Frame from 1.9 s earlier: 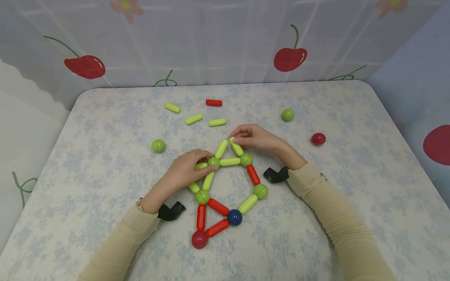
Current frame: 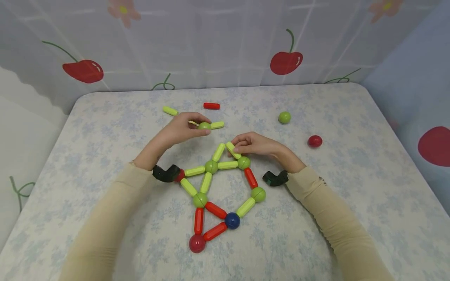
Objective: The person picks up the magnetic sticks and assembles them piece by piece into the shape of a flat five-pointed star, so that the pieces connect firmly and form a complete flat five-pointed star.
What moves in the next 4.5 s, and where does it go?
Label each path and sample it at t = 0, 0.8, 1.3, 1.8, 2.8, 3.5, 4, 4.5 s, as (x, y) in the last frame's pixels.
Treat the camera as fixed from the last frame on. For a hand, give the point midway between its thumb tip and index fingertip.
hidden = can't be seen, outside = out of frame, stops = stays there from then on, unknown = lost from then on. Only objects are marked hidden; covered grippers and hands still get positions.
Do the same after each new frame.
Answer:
magnetic stick-and-ball star assembly: (223, 193) (223, 193) (222, 194) (220, 193) (229, 181) (225, 187) (222, 186) (221, 186)
lime green magnetic stick: (233, 151) (233, 151) (230, 151) (227, 151) (224, 143) (195, 159) (190, 159) (190, 158)
green magnetic ball: (205, 127) (224, 138) (221, 139) (217, 141) hidden hidden hidden hidden
lime green magnetic stick: (217, 125) (217, 125) (217, 125) (217, 125) (217, 125) (217, 125) (217, 125) (215, 140)
left hand: (211, 129) (229, 141) (225, 142) (219, 148) (218, 154) (205, 161) (201, 161) (200, 161)
right hand: (233, 150) (234, 150) (234, 150) (252, 179) (260, 167) (241, 156) (225, 123) (222, 139)

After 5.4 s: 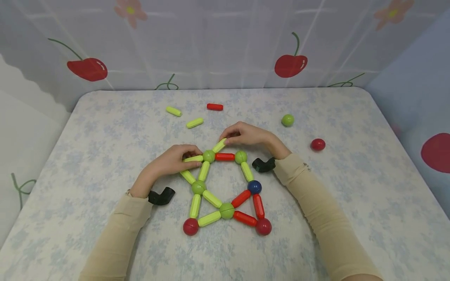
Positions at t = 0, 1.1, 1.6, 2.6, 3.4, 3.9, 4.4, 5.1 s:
lime green magnetic stick: (193, 158) (195, 159) (195, 159) (195, 159) (195, 159) (195, 159) (188, 170) (188, 171)
green magnetic ball: hidden (179, 163) (179, 163) (179, 163) (179, 163) (179, 163) (172, 176) (173, 178)
lime green magnetic stick: (219, 146) (220, 144) (220, 144) (220, 144) (220, 144) (220, 144) (211, 150) (211, 150)
lime green magnetic stick: (195, 123) (196, 124) (192, 128) (237, 143) (235, 145) (234, 145) (226, 150) (226, 150)
red magnetic ball: (318, 144) (318, 144) (318, 144) (318, 144) (318, 144) (318, 144) (318, 144) (276, 134)
left hand: (204, 162) (196, 126) (192, 130) (239, 136) (235, 141) (221, 145) (213, 151) (212, 151)
right hand: (223, 142) (230, 127) (244, 151) (245, 157) (244, 157) (244, 158) (318, 138) (274, 133)

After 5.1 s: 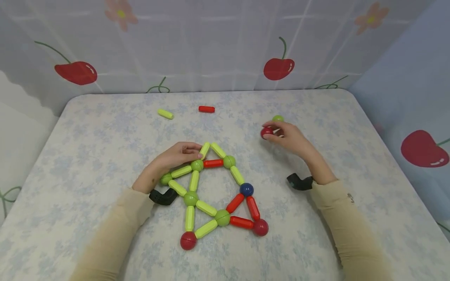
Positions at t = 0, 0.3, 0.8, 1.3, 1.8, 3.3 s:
red magnetic ball: (266, 133) (221, 134) (210, 136) (211, 137) (211, 137) hidden
right hand: (265, 133) (221, 132) (210, 135) (210, 138) (215, 141) unknown

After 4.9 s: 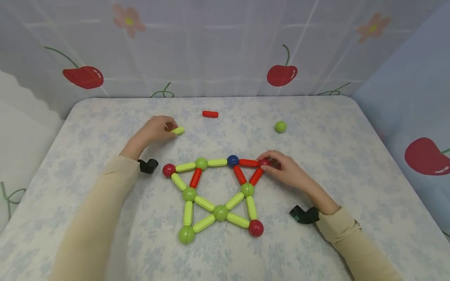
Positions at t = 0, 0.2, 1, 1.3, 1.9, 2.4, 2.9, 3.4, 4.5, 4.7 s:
lime green magnetic stick: (176, 131) (194, 135) (210, 151) stops
red magnetic stick: (210, 114) (210, 114) (210, 114) (210, 114) (210, 114) (208, 115) (223, 128) (226, 148) (225, 152) (226, 152)
left hand: (179, 132) (196, 137) (213, 147) stops
right hand: (261, 165) (262, 168) (261, 168) (264, 166) (220, 104) (213, 117) (225, 132) (229, 151) (233, 149) (257, 120)

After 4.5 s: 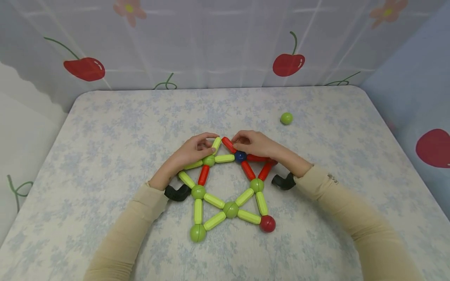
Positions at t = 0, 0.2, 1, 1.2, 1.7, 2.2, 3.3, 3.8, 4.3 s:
green magnetic ball: (286, 119) (286, 119) (283, 122) (283, 123) (263, 112) (222, 125) (221, 132) (221, 133) hidden
right hand: (237, 142) (262, 112) (284, 118) (284, 120) (263, 109) (223, 122) (221, 132) (224, 134) unknown

